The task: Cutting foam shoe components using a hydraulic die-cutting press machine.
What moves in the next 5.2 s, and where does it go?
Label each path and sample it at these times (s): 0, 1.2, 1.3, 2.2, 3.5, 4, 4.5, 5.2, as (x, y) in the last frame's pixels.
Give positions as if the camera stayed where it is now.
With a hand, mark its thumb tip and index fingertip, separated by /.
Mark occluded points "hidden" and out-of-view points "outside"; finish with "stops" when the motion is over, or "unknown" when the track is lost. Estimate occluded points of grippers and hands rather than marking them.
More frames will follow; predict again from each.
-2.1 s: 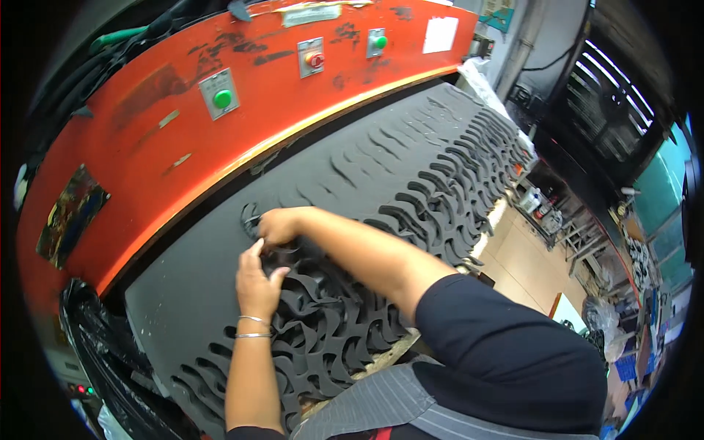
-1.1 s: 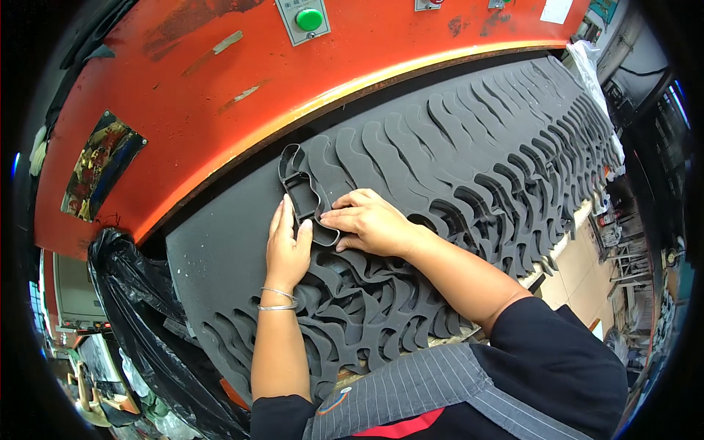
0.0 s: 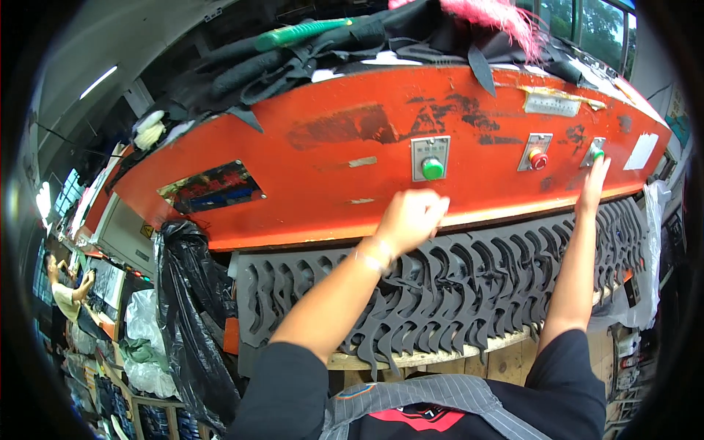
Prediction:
curved metal cutting die: hidden hidden hidden (405, 222) (370, 220) (370, 227) hidden hidden
dark grey foam sheet stack: (440, 269) (469, 237) (466, 244) (447, 246) (447, 246) (446, 256) (455, 267) (455, 267)
sliding cutting board tray: (456, 352) (483, 302) (483, 306) (540, 343) (540, 343) (515, 371) (473, 377) (473, 377)
left hand: (446, 203)/(439, 219) (376, 308)/(367, 309) (377, 305)/(368, 305) (412, 267)/(408, 263) (361, 240)/(357, 220) (363, 248)/(355, 224) (386, 218)/(385, 215) (388, 319)/(381, 321)
right hand: (599, 159)/(606, 156) (437, 316)/(440, 307) (439, 314)/(441, 304) (410, 246)/(411, 236) (379, 270)/(374, 242) (379, 275)/(376, 252) (544, 172)/(551, 154) (596, 274)/(600, 266)

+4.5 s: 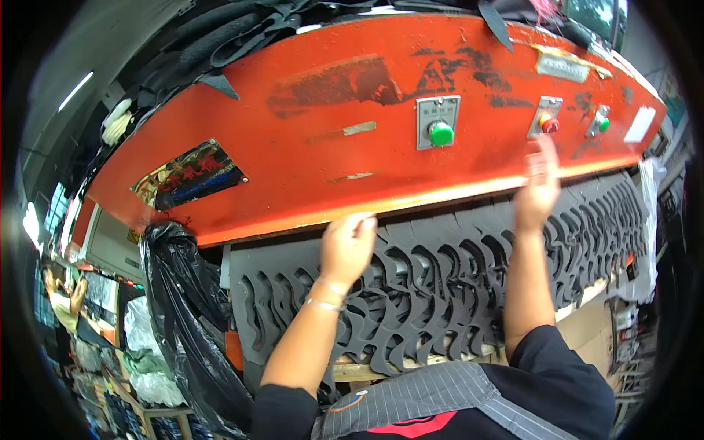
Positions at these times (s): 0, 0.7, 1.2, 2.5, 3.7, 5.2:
curved metal cutting die: hidden hidden hidden (344, 227) (319, 195) (334, 250)
dark grey foam sheet stack: (445, 264) (445, 264) (451, 298) (452, 285) stops
sliding cutting board tray: (468, 355) (468, 355) (464, 349) (478, 373) stops
left hand: (371, 223)/(369, 219) (387, 321)/(379, 323) (353, 369)/(352, 358) (362, 268)/(355, 262) (337, 238)/(335, 230) (511, 171)/(506, 167)
right hand: (528, 162)/(534, 143) (582, 251)/(585, 242) (348, 379)/(360, 353) (360, 257)/(362, 243) (340, 208)/(339, 206) (617, 125)/(621, 122)

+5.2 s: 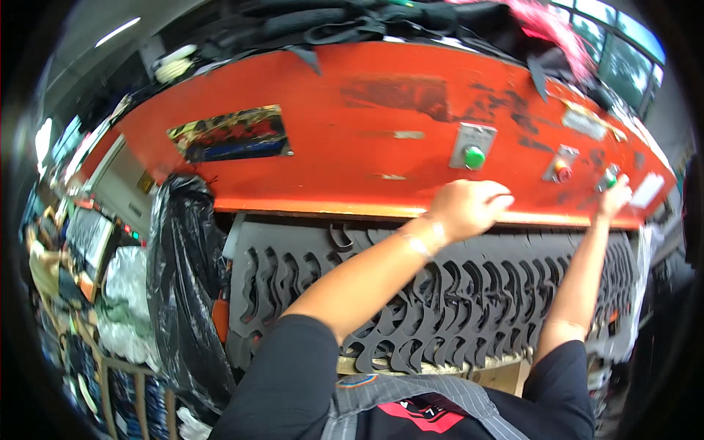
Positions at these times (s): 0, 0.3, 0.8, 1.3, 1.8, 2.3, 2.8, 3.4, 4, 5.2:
curved metal cutting die: (341, 234) hidden hidden hidden hidden (324, 230) (333, 215) (313, 215) (320, 205) hidden
dark grey foam sheet stack: (445, 280) (445, 280) (445, 280) (432, 273) (441, 259) (424, 264) (424, 264) (424, 264) (419, 263) (446, 295)
sliding cutting board tray: (456, 366) (456, 366) (456, 366) (448, 366) (439, 355) (402, 357) (402, 357) (402, 357) (393, 342) (464, 364)
left hand: (506, 200)/(503, 194) (482, 214)/(469, 221) (357, 380)/(347, 363) (353, 375)/(344, 361) (347, 361)/(336, 343) (342, 259)/(335, 255) (345, 244)/(335, 234) (309, 224)/(307, 214) (311, 221)/(308, 206) (399, 315)/(392, 318)
right hand: (613, 178)/(618, 176) (609, 179)/(607, 178) (401, 337)/(401, 316) (380, 383)/(388, 357) (384, 364)/(397, 342) (340, 251)/(341, 238) (342, 232)/(348, 230) (314, 234)/(315, 220) (322, 254)/(323, 229) (574, 248)/(588, 233)

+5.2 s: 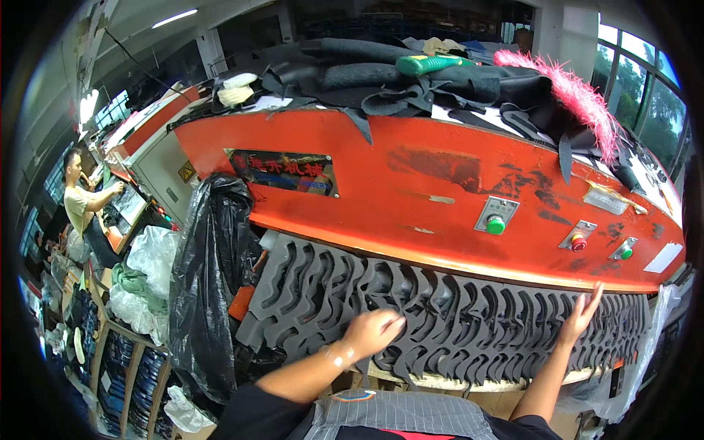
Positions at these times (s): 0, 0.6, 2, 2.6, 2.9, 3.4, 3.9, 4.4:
curved metal cutting die: hidden hidden (367, 221) (342, 216) (343, 222) (338, 215) (340, 233) (340, 233)
dark grey foam sheet stack: (451, 313) (426, 324) (413, 281) (413, 281) (413, 281) (421, 281) (437, 305) (437, 305)
sliding cutting board tray: (451, 385) (454, 407) (369, 365) (369, 365) (369, 365) (360, 358) (421, 387) (421, 387)
left hand: (402, 322)/(396, 324) (353, 374)/(348, 361) (357, 246)/(353, 246) (327, 218)/(328, 210) (330, 226)/(331, 213) (327, 222)/(329, 206) (494, 239)/(493, 238) (452, 295)/(436, 302)
right hand: (584, 297)/(601, 284) (368, 393)/(375, 372) (358, 240)/(369, 239) (334, 227)/(338, 226) (330, 252)/(341, 224) (328, 252)/(334, 227) (627, 219)/(629, 219) (627, 254)/(626, 248)

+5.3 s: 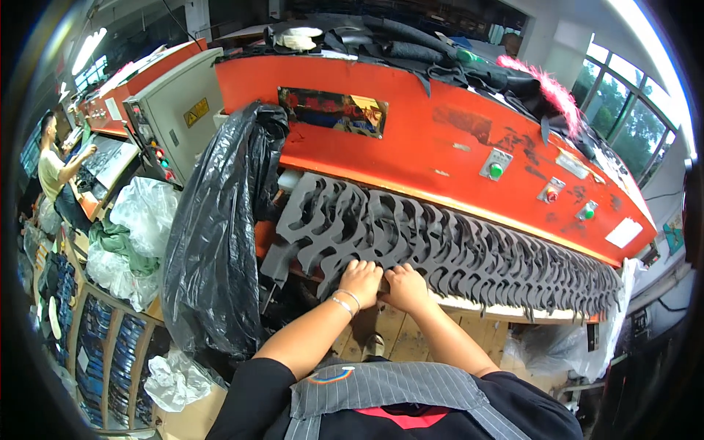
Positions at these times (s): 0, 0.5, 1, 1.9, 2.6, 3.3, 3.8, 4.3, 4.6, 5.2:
curved metal cutting die: (368, 175) (368, 175) (364, 168) (336, 164) (342, 156) (364, 155) hidden hidden hidden hidden
dark grey foam sheet stack: (445, 247) (443, 239) (420, 229) (420, 229) (417, 236) (444, 248) (444, 248) (444, 248) (444, 246) (447, 240)
sliding cutting board tray: (445, 301) (446, 293) (412, 287) (412, 287) (383, 289) (458, 291) (458, 291) (458, 291) (437, 300) (437, 300)
left hand: (376, 291)/(375, 276) (376, 284)/(377, 269) (364, 192)/(360, 189) (320, 162)/(319, 158) (330, 170)/(329, 159) (492, 161)/(488, 163) (455, 208)/(446, 213) (382, 285)/(376, 271) (373, 289)/(371, 275) (366, 287)/(367, 276)
right hand: (384, 299)/(391, 278) (386, 291)/(394, 273) (360, 174)/(363, 171) (328, 173)/(332, 171) (340, 190)/(343, 171) (584, 172)/(587, 171) (588, 224)/(588, 220) (383, 276)/(386, 259) (376, 293)/(385, 279) (378, 296)/(385, 278)

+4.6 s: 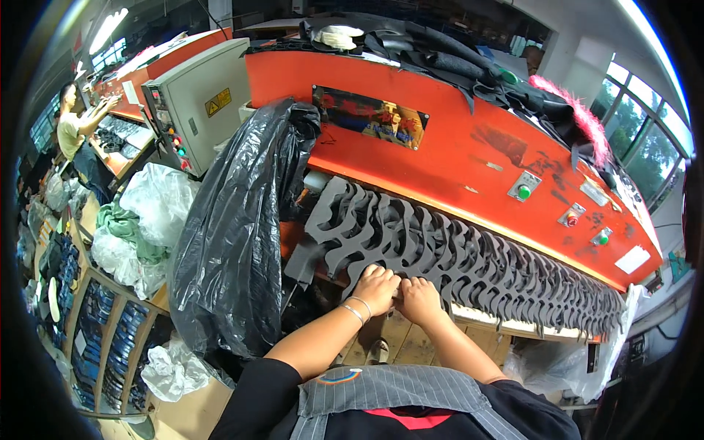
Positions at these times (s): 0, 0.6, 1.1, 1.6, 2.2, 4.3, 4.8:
curved metal cutting die: hidden hidden (377, 163) (378, 160) (381, 123) hidden hidden
sliding cutting board tray: (456, 312) (458, 312) (409, 294) stops
left hand: (395, 298)/(395, 284) (390, 295)/(391, 284) (373, 197)/(371, 196) (378, 180)/(374, 181) (366, 182)/(362, 177) (500, 235)/(490, 237) (411, 283)/(404, 283)
right hand: (398, 302)/(408, 288) (400, 305)/(409, 287) (377, 176)/(377, 173) (373, 179)/(379, 181) (383, 134)/(382, 134) (615, 246)/(615, 243) (559, 91)/(542, 85)

